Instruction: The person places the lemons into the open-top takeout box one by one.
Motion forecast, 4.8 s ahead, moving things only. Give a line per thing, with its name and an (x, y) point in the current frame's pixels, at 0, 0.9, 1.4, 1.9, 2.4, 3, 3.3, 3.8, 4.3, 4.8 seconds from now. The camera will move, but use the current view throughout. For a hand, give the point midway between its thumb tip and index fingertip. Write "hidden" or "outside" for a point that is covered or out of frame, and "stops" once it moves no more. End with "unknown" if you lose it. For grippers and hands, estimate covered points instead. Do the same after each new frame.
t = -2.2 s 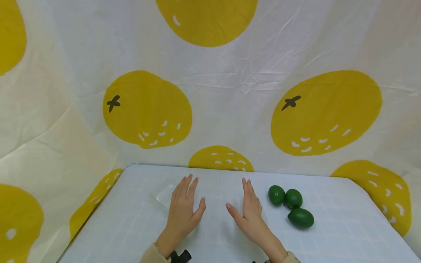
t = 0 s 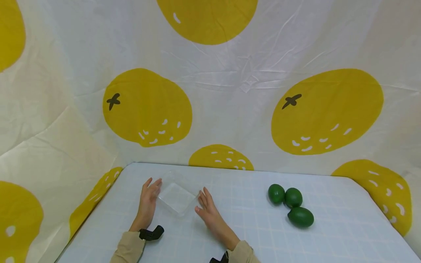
clear plastic takeout box: (176, 196) (196, 205) (214, 215) (227, 220) (229, 224) (229, 218) stops
left hand: (150, 183) (172, 189) (194, 191) (216, 192) (217, 193) (215, 191) (214, 190) (210, 197) (217, 220) (221, 220)
right hand: (199, 198) (219, 214) (240, 225) (248, 229) (247, 227) (244, 217) (252, 215) (280, 211) (300, 206) (298, 206)

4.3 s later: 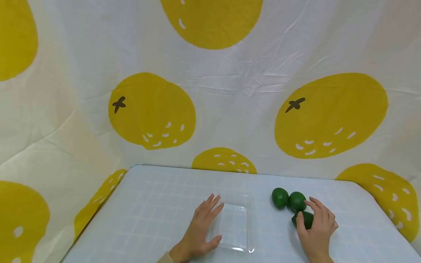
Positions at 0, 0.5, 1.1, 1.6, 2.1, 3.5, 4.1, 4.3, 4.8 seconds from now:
green lemon: (304, 221) (303, 219) (300, 221) (297, 217) (289, 208) (232, 216) (230, 210) (229, 208) (229, 207)
right hand: (305, 210) (302, 210) (298, 219) (293, 214) (285, 205) (224, 220) (226, 212) stops

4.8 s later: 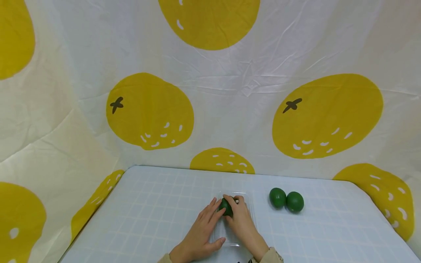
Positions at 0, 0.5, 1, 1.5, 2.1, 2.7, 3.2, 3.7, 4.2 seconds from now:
green lemon: (295, 202) (295, 202) (295, 202) (295, 202) (295, 202) (295, 202) (295, 203) (301, 201) (301, 195)
right hand: (224, 209) (223, 209) (223, 208) (228, 207) (273, 199) (292, 198) (291, 202) (298, 201) (298, 196)

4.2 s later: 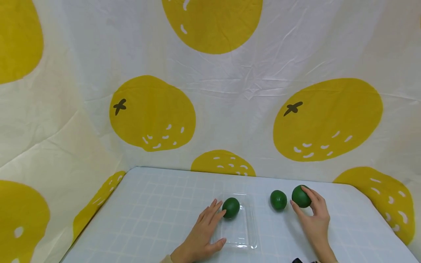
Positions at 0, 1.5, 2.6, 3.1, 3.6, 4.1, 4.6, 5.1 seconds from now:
green lemon: (302, 197) (243, 210) (241, 221) stops
right hand: (299, 198) (237, 215) (233, 222) (246, 210) (263, 203) (271, 200) (275, 201) (275, 201)

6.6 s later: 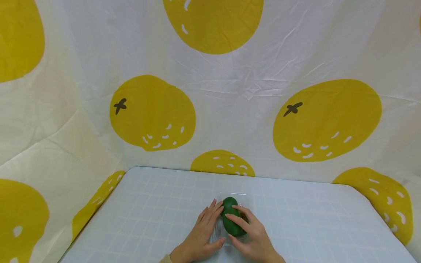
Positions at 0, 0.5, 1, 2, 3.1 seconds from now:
green lemon: (234, 221) (228, 224) (227, 226) stops
right hand: (227, 227) (222, 230) (222, 231) (222, 230) (238, 210)

